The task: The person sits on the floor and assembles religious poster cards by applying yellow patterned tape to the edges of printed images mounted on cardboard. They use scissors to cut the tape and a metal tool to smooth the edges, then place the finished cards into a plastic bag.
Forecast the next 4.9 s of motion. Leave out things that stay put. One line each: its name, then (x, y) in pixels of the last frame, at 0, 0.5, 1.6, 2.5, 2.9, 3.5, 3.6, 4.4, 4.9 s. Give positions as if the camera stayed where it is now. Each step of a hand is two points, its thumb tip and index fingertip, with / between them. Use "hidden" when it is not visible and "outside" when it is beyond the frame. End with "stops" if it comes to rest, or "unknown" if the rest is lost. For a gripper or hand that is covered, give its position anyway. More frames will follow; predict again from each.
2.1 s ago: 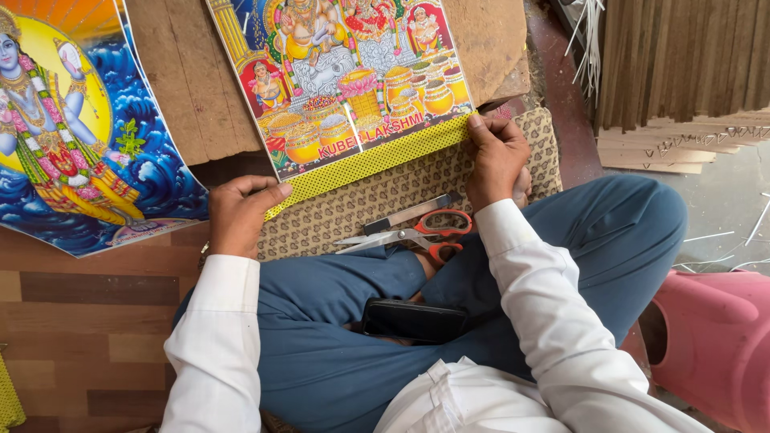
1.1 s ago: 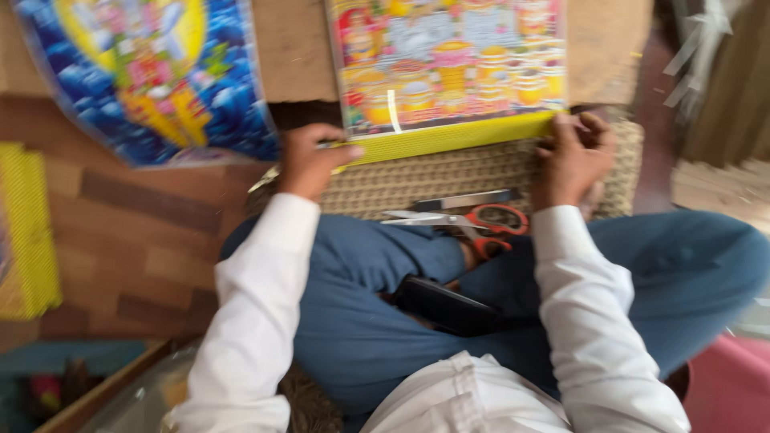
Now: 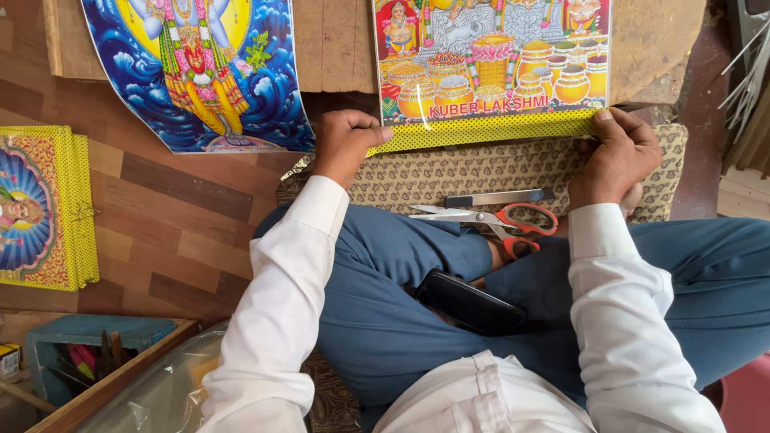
Kuber Lakshmi poster card: (491, 30) (491, 30) (491, 30) (491, 30) (491, 30) (491, 30) (491, 30) outside outside
orange-handled scissors: (493, 220) (493, 220) (495, 219) (449, 214) (449, 214) (488, 224) (487, 237) (492, 254) (492, 254)
yellow patterned tape roll: hidden hidden hidden hidden hidden (388, 113) (357, 77) (343, 54) (343, 54)
left hand: (388, 134)/(381, 131) (386, 134)/(376, 129) (437, 133)/(419, 111) (425, 131)/(438, 94) (424, 133)/(438, 95) (397, 102)/(400, 60) (373, 75)/(362, 18) (541, 92)/(536, 96) (692, 13)/outside
right hand: (604, 113)/(607, 111) (528, 140)/(556, 99) (519, 242)/(520, 214) (444, 229)/(437, 226) (445, 230)/(439, 218) (501, 249)/(499, 212) (498, 247)/(495, 208) (539, 170)/(557, 137) outside

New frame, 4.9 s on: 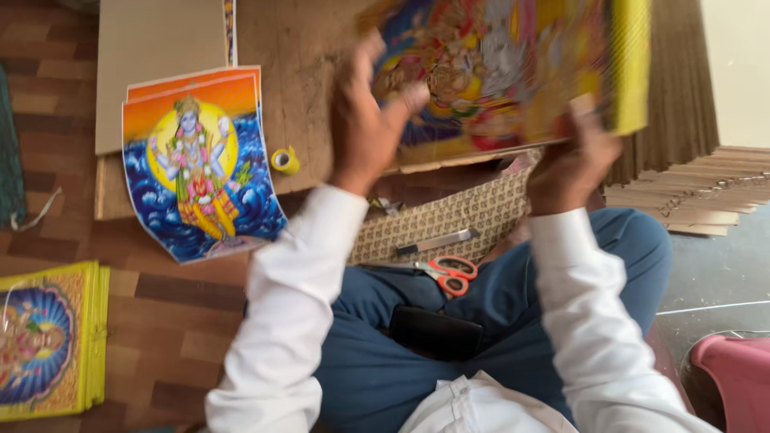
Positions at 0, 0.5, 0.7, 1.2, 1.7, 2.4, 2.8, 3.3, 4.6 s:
Kuber Lakshmi poster card: (499, 70) (364, 181) (356, 192) (354, 195) (355, 201) (352, 216) (353, 207) (348, 228) (353, 224)
left hand: (422, 97)/(380, 61) (281, 208)/(261, 196) (205, 194)/(212, 184) (187, 151)/(191, 174) (192, 165)/(196, 169) (181, 187)/(186, 199) (183, 193)/(186, 210) (202, 205)/(211, 215) (205, 232)/(191, 222)
right hand: (579, 111)/(588, 90) (481, 106)/(480, 77) (483, 93)/(476, 71) (493, 55)/(493, 76) (491, 70)/(498, 92) (491, 91)/(495, 112) (471, 124)/(478, 93) (328, 203)/(320, 186) (485, 136)/(495, 124)

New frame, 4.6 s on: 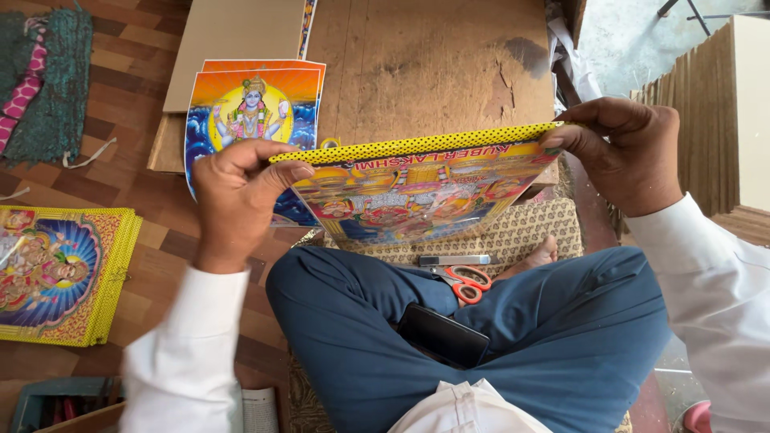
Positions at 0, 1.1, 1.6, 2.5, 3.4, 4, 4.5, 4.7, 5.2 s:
Kuber Lakshmi poster card: (419, 190) (408, 177) (414, 170) (466, 150) (453, 132) stops
yellow patterned tape roll: (330, 146) (330, 146) (330, 146) (330, 146) (446, 199) (453, 199) hidden hidden hidden
left hand: (309, 161)/(297, 153) (274, 127)/(278, 125) (286, 89)/(290, 102) (363, 181)/(338, 166) (444, 233)/(442, 219) (459, 224)/(450, 226) (388, 231)/(367, 237) (381, 225)/(368, 222) (385, 214)/(382, 212)
right hand: (550, 133)/(560, 127) (562, 116)/(542, 104) (605, 79)/(580, 60) (576, 181)/(563, 177) (469, 217)/(463, 206) (461, 217)/(463, 218) (582, 162)/(585, 166) (573, 164)/(575, 169) (569, 161)/(572, 167)

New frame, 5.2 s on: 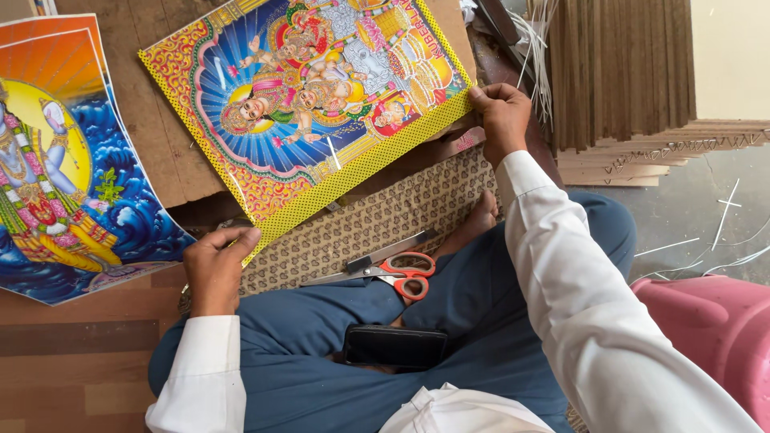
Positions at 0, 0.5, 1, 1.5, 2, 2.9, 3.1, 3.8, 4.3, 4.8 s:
orange-handled scissors: (384, 273) (384, 273) (384, 273) (384, 273) (384, 273) (384, 273) (384, 273) (384, 273) (384, 273) (385, 305)
left hand: (257, 232)/(252, 228) (256, 231)/(251, 228) (253, 233)/(248, 230) (262, 226)/(253, 227) (257, 225)/(249, 226) (255, 229)/(252, 228) (259, 229)/(256, 229) (260, 226)/(257, 225) (257, 221)/(257, 220) (273, 214)/(271, 220)
right hand: (473, 87)/(477, 94) (471, 87)/(475, 94) (468, 87)/(472, 94) (471, 93)/(476, 86) (471, 93)/(477, 85) (457, 92)/(465, 82) (348, 207)/(332, 170) (418, 173)/(446, 100) (426, 164)/(441, 133) (376, 327)/(371, 298)

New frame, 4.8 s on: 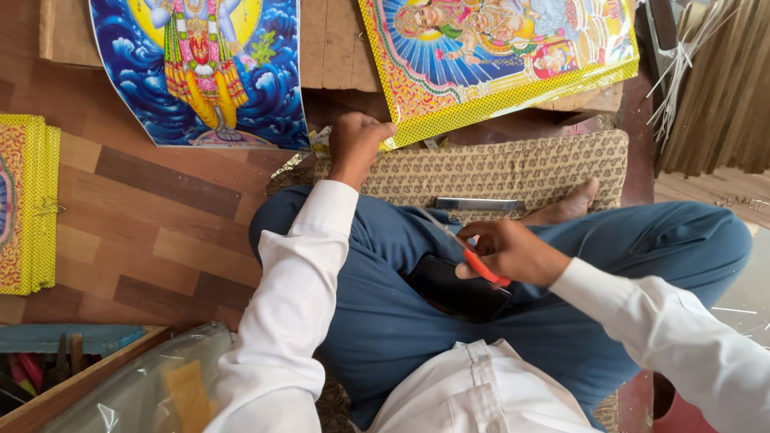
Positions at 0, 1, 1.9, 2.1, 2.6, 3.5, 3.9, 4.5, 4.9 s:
Kuber Lakshmi poster card: (493, 36) (493, 36) (532, 6) outside outside (519, 176) (558, 193) (540, 185) (545, 192)
orange-handled scissors: (469, 251) (421, 201) (471, 206) stops
left hand: (392, 127)/(385, 134) (387, 129)/(388, 131) (409, 81)/(398, 80) (434, 77)/(434, 77) (499, 163)/(492, 153) (467, 241)/(446, 210) (522, 163)/(491, 130) (508, 134)/(474, 119) (480, 102)/(459, 75)
right hand: (464, 265)/(461, 239) (414, 211)/(408, 201) (525, 140)/(516, 132) (555, 104)/(529, 99) (709, 70)/(732, 36) (575, 157)/(556, 109) (580, 150)/(583, 115) (564, 123)/(582, 96) (497, 192)/(495, 177)

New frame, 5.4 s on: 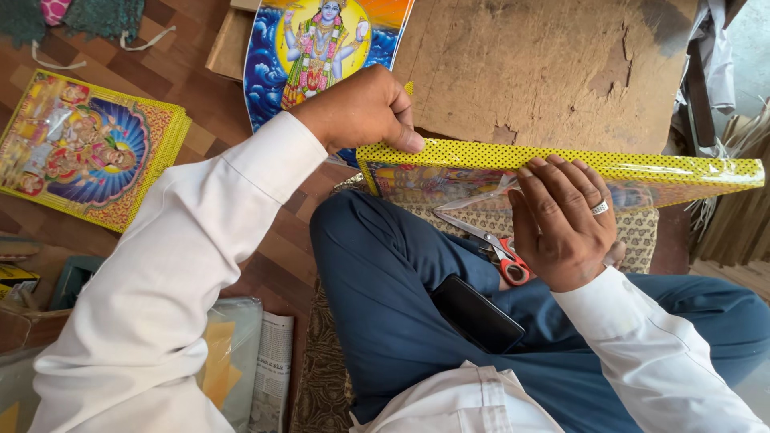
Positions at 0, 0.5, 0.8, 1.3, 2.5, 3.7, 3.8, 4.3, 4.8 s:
Kuber Lakshmi poster card: (547, 180) (544, 189) (536, 184) (525, 176) (510, 181) (530, 188) (534, 194) (512, 188) (525, 195)
left hand: (418, 151)/(403, 140) (419, 131)/(411, 126) (368, 126)/(375, 153) (360, 136)/(359, 144) (355, 132)/(351, 138) (359, 145)/(362, 140) (344, 134)/(349, 135) (440, 173)/(455, 161) (390, 173)/(385, 161)
right hand: (517, 187)/(525, 170) (441, 187)/(435, 159) (438, 188)/(435, 159) (542, 186)/(590, 156) (759, 155)/outside (473, 177)/(480, 158) (478, 182)/(485, 164) (501, 189)/(494, 159) (725, 192)/(730, 176)

